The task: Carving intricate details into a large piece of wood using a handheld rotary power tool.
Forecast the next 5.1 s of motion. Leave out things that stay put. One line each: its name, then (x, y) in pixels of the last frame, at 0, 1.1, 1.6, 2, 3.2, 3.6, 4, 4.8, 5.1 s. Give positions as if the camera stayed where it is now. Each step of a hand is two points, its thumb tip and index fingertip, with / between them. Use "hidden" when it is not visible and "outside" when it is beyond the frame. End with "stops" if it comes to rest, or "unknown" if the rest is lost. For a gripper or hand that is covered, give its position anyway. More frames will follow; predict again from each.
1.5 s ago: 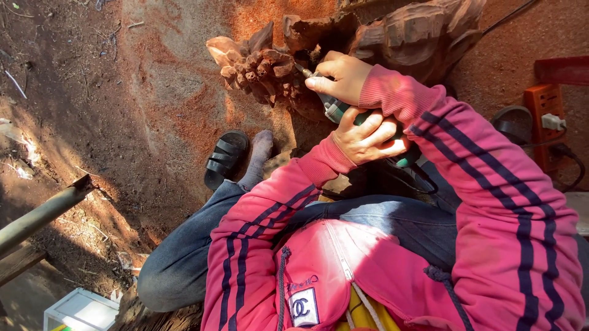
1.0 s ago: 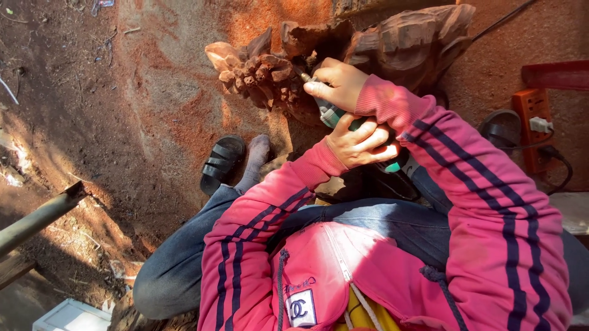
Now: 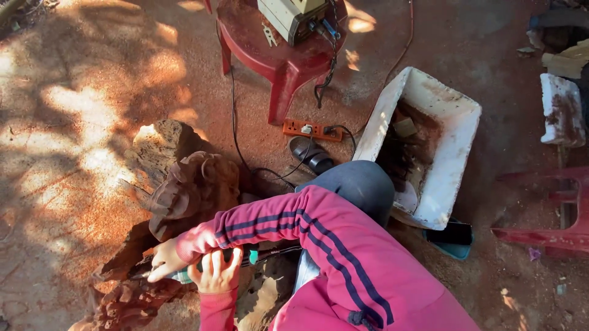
green rotary power tool: (198, 268) (223, 268) (228, 265) (230, 266) (229, 270) (230, 270) (229, 272) (198, 245) (200, 245)
left hand: (230, 251)/(233, 245) (241, 263)/(248, 256) (254, 260)/(251, 256) (258, 259)/(254, 256) (263, 268)/(260, 260) (264, 267)/(263, 260) (262, 270)/(264, 263) (212, 214)/(210, 212) (211, 210)/(209, 209)
right hand: (149, 280)/(160, 272) (181, 271)/(191, 265) (187, 264)/(196, 258) (189, 266)/(196, 260) (193, 272)/(199, 268) (193, 272)/(200, 267) (193, 274)/(199, 268) (186, 268)/(200, 251) (181, 274)/(198, 253)

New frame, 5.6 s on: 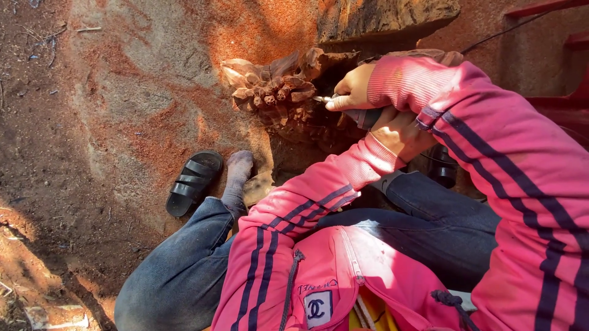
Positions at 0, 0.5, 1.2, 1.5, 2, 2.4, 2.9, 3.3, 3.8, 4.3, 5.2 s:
green rotary power tool: (372, 118) (374, 118) (375, 116) (375, 118) (412, 154) (371, 189) (272, 175) (276, 168) (278, 166) (267, 165) (272, 158)
left hand: (443, 123)/(444, 118) (440, 129)/(451, 123) (434, 127)/(445, 121) (435, 133)/(448, 127) (479, 184)/(482, 173) (397, 218)/(407, 228) (280, 228)/(265, 152) (276, 211)/(265, 137) (283, 210)/(270, 138) (283, 210)/(267, 140) (281, 205)/(272, 138)
right hand: (329, 108)/(351, 109) (332, 106)/(345, 101) (335, 103)/(349, 93) (336, 102)/(355, 95) (360, 134)/(371, 108) (367, 105)/(351, 122) (303, 117)/(282, 122) (316, 114)/(300, 120) (317, 112)/(301, 120) (297, 114)/(276, 117) (306, 113)/(281, 114)

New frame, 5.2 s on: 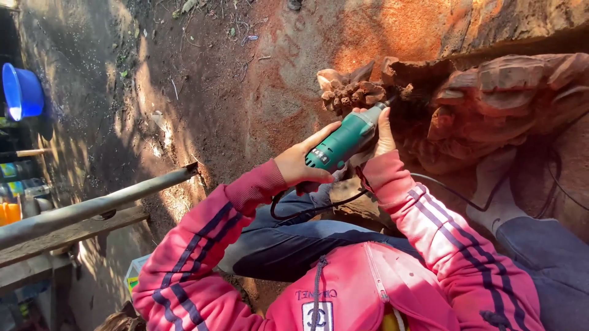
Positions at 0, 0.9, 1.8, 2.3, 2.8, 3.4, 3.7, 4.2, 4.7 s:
green rotary power tool: (342, 143) (340, 147) (329, 149) (337, 150) (343, 147) (343, 133) (342, 135) (336, 143) (331, 201)
left hand: (333, 178)/(339, 121) (341, 186)/(338, 128) (325, 185)/(328, 128) (337, 185)/(336, 129) (346, 183)/(345, 126) (347, 170)/(357, 111) (351, 169)/(357, 111) (343, 189)/(341, 125) (315, 261)/(333, 200)
right hand: (388, 109)/(366, 110) (382, 109)/(358, 110) (372, 114)/(354, 115) (378, 112)/(358, 113) (384, 109)/(362, 108) (388, 109)/(364, 104) (388, 108)/(364, 103) (378, 113)/(352, 111) (363, 139)/(342, 147)

